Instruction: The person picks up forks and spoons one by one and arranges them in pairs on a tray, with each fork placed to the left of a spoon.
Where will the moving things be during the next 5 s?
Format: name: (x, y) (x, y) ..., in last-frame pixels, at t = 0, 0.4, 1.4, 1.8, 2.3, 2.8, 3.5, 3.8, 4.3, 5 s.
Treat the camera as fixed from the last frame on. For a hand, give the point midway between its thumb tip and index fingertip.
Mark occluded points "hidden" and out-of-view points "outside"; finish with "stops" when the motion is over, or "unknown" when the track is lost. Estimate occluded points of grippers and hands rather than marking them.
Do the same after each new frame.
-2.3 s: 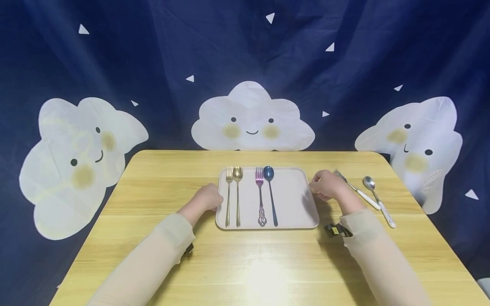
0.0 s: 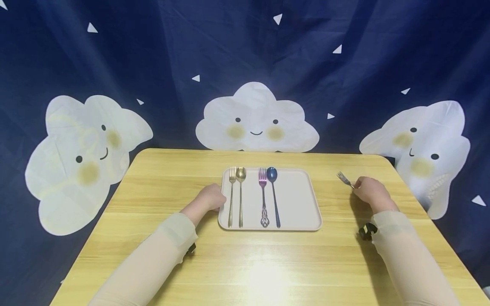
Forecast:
white-handled fork: (360, 192) (359, 192) (356, 199) (354, 199) (351, 200) (349, 198) (340, 195) (336, 195) (326, 194) (314, 194)
right hand: (356, 189) (358, 190) (354, 198) (352, 200) (349, 200) (347, 200) (338, 195) (334, 192) (324, 192) (312, 193)

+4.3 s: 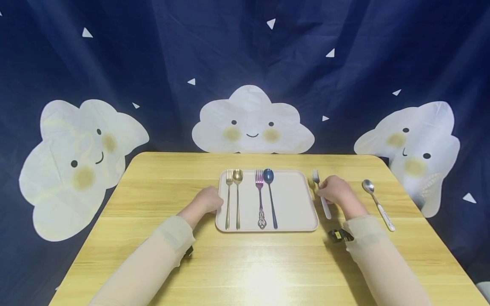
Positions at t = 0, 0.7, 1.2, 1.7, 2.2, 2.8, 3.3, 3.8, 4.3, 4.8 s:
white-handled fork: (322, 194) (310, 195) (302, 196) (297, 198) (295, 200) stops
right hand: (320, 192) (308, 193) (301, 195) (296, 197) (294, 198) stops

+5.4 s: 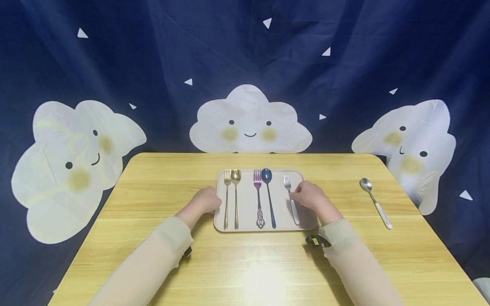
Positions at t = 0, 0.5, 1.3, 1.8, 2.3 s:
right hand: (293, 197) (299, 195) (314, 195) (322, 193) (333, 191)

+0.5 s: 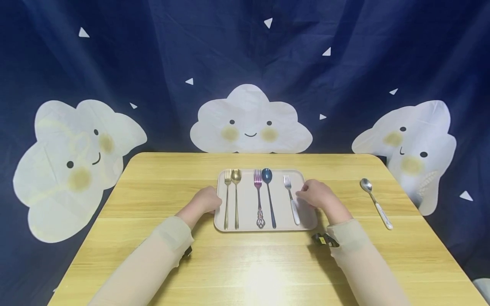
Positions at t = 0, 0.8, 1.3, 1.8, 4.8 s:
right hand: (300, 195) (315, 194) (322, 193) (334, 191) unknown

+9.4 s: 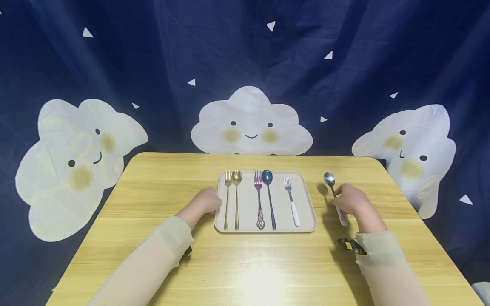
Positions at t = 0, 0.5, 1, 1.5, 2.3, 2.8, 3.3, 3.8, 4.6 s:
white-handled spoon: (336, 199) (325, 199) (316, 200) (311, 201) (305, 202) stops
right hand: (335, 199) (324, 199) (315, 201) (309, 201) (305, 204) (303, 206) (302, 206) (302, 203) (308, 201)

